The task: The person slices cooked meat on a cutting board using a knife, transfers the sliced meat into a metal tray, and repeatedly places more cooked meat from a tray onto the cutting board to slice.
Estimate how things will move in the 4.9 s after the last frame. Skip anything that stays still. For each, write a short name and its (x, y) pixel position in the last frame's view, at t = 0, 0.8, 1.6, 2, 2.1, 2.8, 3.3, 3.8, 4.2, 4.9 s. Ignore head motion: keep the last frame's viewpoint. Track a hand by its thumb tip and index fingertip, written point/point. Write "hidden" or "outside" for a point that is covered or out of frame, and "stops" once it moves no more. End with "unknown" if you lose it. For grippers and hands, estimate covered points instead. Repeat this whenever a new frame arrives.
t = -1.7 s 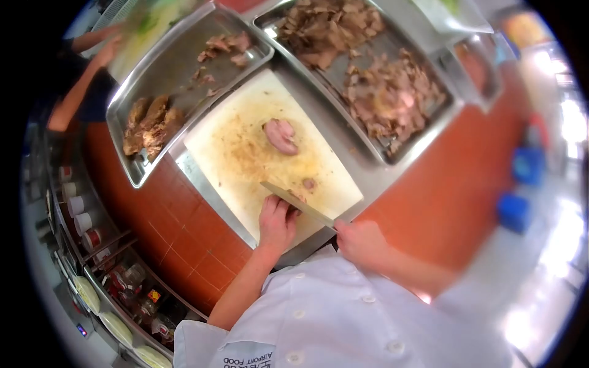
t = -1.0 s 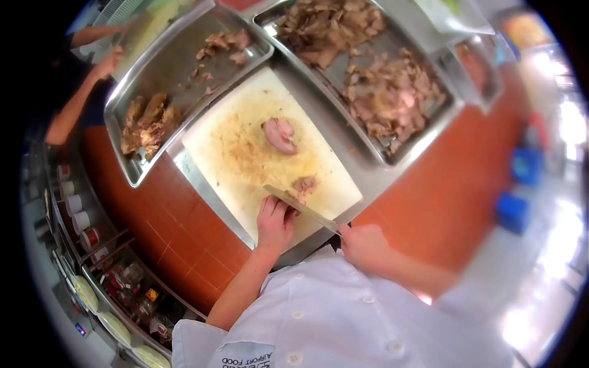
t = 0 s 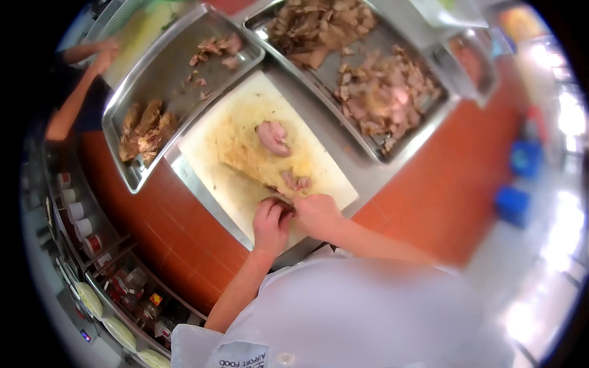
steel cleaver: (263, 184) (279, 184) (275, 204) (259, 192) (273, 187) (275, 186) (258, 196) (293, 215) (272, 199) (268, 202)
brown chunk of cooked meat: (286, 207) (288, 205) (283, 213) (280, 209) (285, 207) (283, 209) (276, 214) stops
left hand: (287, 215)/(285, 206) (288, 214)/(284, 208) (284, 216)/(284, 208) (285, 217)/(284, 211) (284, 216)/(282, 211) (282, 219)/(281, 211) (282, 218)/(279, 213) stops
right hand: (299, 214)/(301, 208) (308, 212)/(312, 209) (323, 232)/(323, 227) (300, 217)/(301, 212) (303, 212)/(304, 208) (304, 215)/(307, 212) (298, 221)/(299, 214) (330, 242)/(333, 240) (307, 227)/(312, 224) (305, 228)/(311, 228)

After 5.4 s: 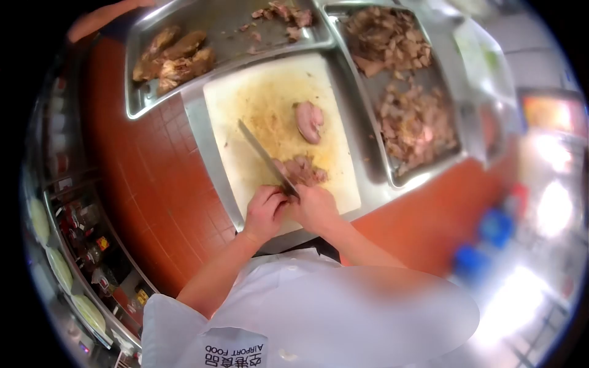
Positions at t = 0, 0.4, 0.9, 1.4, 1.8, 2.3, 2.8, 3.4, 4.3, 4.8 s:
steel cleaver: (272, 165) (290, 199) (284, 192) (279, 174) (268, 182) (282, 198) (276, 186) (274, 187) (275, 199) (273, 189)
brown chunk of cooked meat: (285, 197) (282, 199) (283, 199) (284, 200) (280, 202) stops
left hand: (284, 203)/(285, 198) (284, 203)/(284, 198) (282, 203)/(283, 199) (282, 206)/(282, 201) (280, 205)/(282, 201) (279, 207)/(280, 202) (278, 207)/(279, 203) (278, 207)/(278, 205) (278, 213)/(279, 208) (278, 212)/(278, 208)
right hand: (297, 200)/(299, 196) (319, 236)/(322, 234) (318, 232)/(320, 230) (304, 212)/(307, 211) (298, 218)/(300, 215) (313, 235)/(317, 235) (306, 225)/(309, 224) (303, 225)/(308, 226) (308, 234)/(312, 234) (303, 226)/(307, 227)

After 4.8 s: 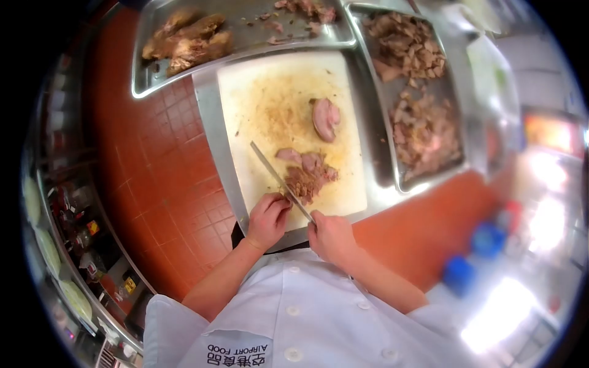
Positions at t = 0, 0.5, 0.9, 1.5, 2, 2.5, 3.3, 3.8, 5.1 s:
steel cleaver: (283, 185) (276, 170) (280, 192) (323, 167) (352, 193) (339, 191) (438, 200) (393, 188) (326, 192)
pink chunk of cooked meat: (325, 120) (325, 120) (325, 120) (325, 120) (325, 120) (325, 120) (325, 120) (335, 116) (312, 191)
bunch of meat slices: (309, 175) (309, 175) (309, 175) (309, 175) (323, 177) (339, 175) (441, 141) hidden hidden
left hand: (286, 209)/(287, 204) (284, 209)/(286, 205) (285, 209)/(287, 206) (286, 204)/(282, 190) (320, 204)/(327, 162) (344, 185)/(347, 166) (360, 117)/(359, 104) (345, 125)/(335, 113) (313, 198)/(329, 186)
right hand: (312, 225)/(316, 225) (298, 209)/(302, 206) (311, 231)/(313, 230) (329, 214)/(330, 211) (340, 228)/(341, 236) (331, 228)/(331, 238) (418, 223)/(414, 227) (379, 230)/(374, 231) (347, 235)/(351, 232)

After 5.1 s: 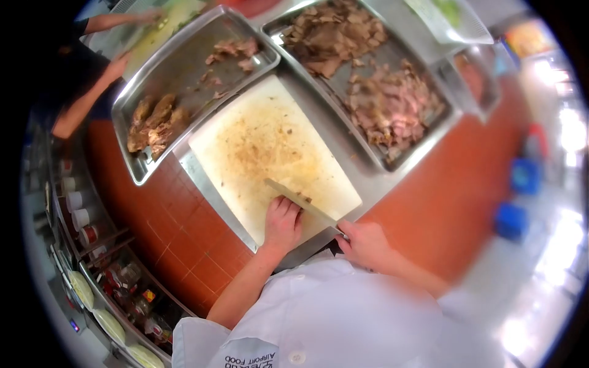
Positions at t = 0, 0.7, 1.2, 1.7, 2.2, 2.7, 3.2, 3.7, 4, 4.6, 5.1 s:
steel cleaver: (306, 205) (292, 183) (305, 206) (290, 191) (307, 207) (288, 198) (290, 198) (292, 203) (299, 207) (268, 185) (292, 205)
left hand: (299, 213)/(307, 199) (299, 213)/(300, 203) (298, 215)/(300, 201) (298, 214)/(300, 203) (297, 214)/(300, 201) (298, 215)/(298, 203) (298, 216)/(300, 205) (296, 214)/(298, 202) (296, 215)/(299, 201) (295, 218)/(297, 208) (296, 216)/(297, 203)
right hand: (338, 236)/(343, 232) (317, 207)/(317, 198) (345, 238)/(344, 231) (330, 226)/(331, 220) (347, 240)/(347, 234) (334, 234)/(334, 226) (332, 234)/(332, 225) (334, 238)/(333, 230) (339, 240)/(339, 234) (309, 217)/(309, 209) (335, 240)/(335, 234)

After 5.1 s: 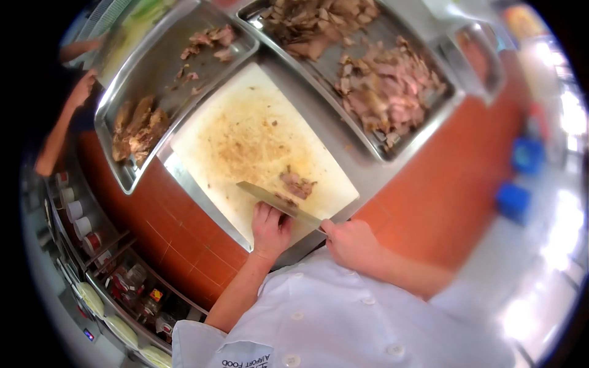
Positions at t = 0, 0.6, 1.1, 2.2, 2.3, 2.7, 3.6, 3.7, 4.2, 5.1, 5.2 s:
steel cleaver: (282, 205) (276, 184) (276, 202) (285, 209) (258, 193) (285, 212) (280, 211) (280, 209) (253, 189) (290, 215) (268, 201)
left hand: (287, 215)/(287, 202) (289, 217)/(285, 207) (287, 215)/(285, 203) (284, 218)/(282, 209) stops
right hand: (330, 240)/(330, 233) (314, 220)/(314, 213) (325, 235)/(325, 230) (326, 240)/(328, 233) (302, 219)/(304, 213) (328, 245)/(331, 240) (325, 243)/(327, 236) (322, 243)/(324, 236) (295, 217)/(295, 209) (330, 243)/(333, 239) (313, 229)/(314, 225)

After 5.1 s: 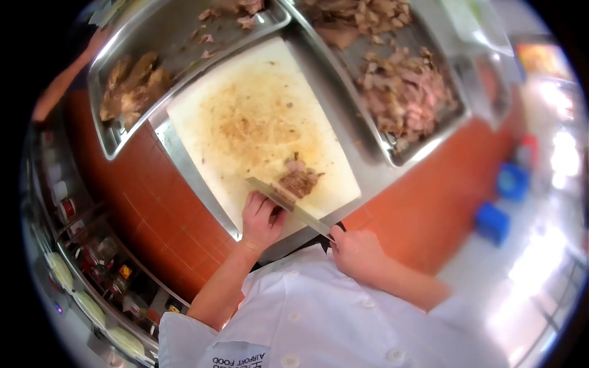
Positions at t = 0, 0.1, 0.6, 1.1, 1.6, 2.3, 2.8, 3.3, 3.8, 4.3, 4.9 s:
steel cleaver: (291, 206) (268, 188) (276, 199) (247, 174) (287, 208) (276, 204) (271, 193) (290, 212) (244, 184) (287, 213) (272, 208)
left hand: (282, 207)/(281, 199) (283, 209)/(281, 201) (282, 211)/(281, 203) (281, 211)/(281, 204) (279, 211)/(280, 203) (278, 212)/(279, 204) (279, 213)/(278, 208) (277, 212)/(281, 203) (275, 213)/(276, 207) (274, 212)/(277, 204) (273, 215)/(275, 209)
right hand: (330, 241)/(333, 236) (313, 224)/(314, 220) (322, 237)/(326, 234) (292, 209)/(294, 204) (336, 248)/(336, 240) (325, 240)/(327, 235) (318, 224)/(320, 219) (336, 245)/(339, 243) (292, 216)/(293, 210) (335, 245)/(335, 242) (321, 238)/(325, 235)

